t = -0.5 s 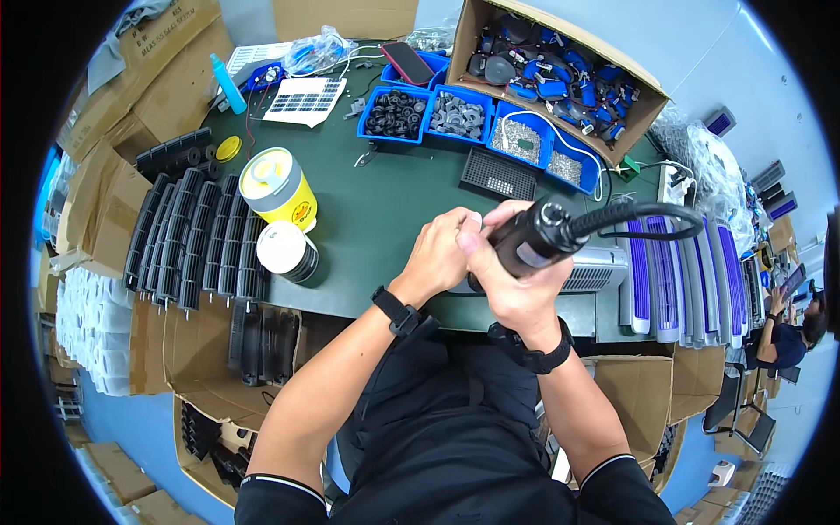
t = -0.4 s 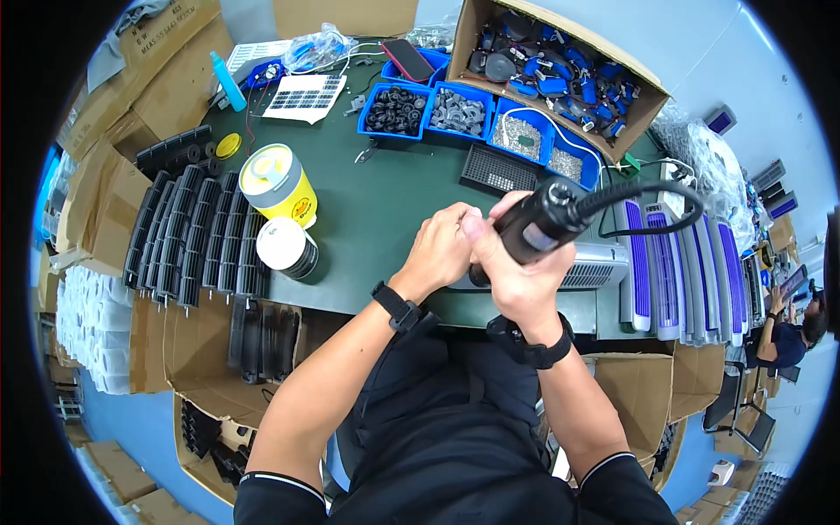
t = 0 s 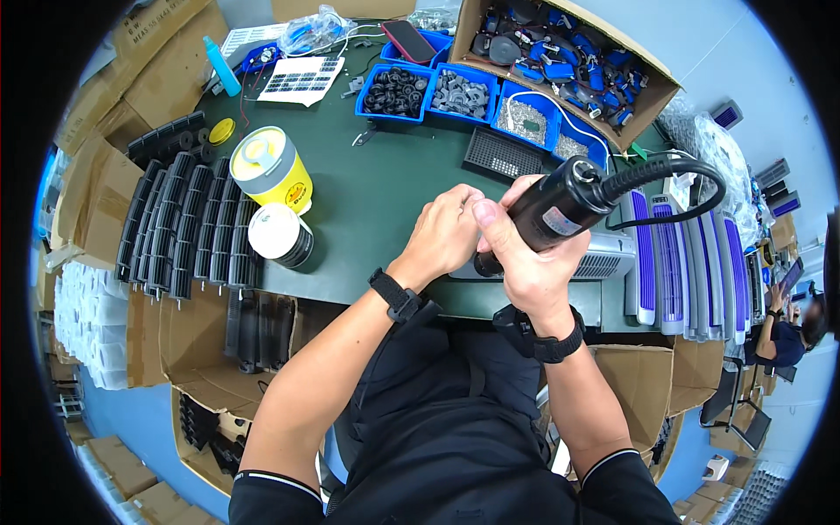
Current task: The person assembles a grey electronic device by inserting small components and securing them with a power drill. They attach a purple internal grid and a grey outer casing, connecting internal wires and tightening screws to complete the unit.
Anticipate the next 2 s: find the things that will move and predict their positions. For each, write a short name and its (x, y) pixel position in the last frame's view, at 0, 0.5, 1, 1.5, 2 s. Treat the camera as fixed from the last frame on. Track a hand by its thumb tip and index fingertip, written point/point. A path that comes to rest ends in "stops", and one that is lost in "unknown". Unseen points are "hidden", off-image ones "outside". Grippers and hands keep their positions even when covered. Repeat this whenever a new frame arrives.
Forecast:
black corded electric screwdriver: (546, 214) (542, 215) (573, 126) (553, 134) (538, 152)
left hand: (477, 201)/(478, 206) (478, 197)/(478, 202) (448, 211)/(448, 199) (451, 224)/(452, 202) (453, 226)/(454, 203)
right hand: (476, 210)/(503, 197) (468, 216)/(500, 201) (516, 107)/(533, 106) (503, 132)/(529, 123) (465, 162)/(496, 137)

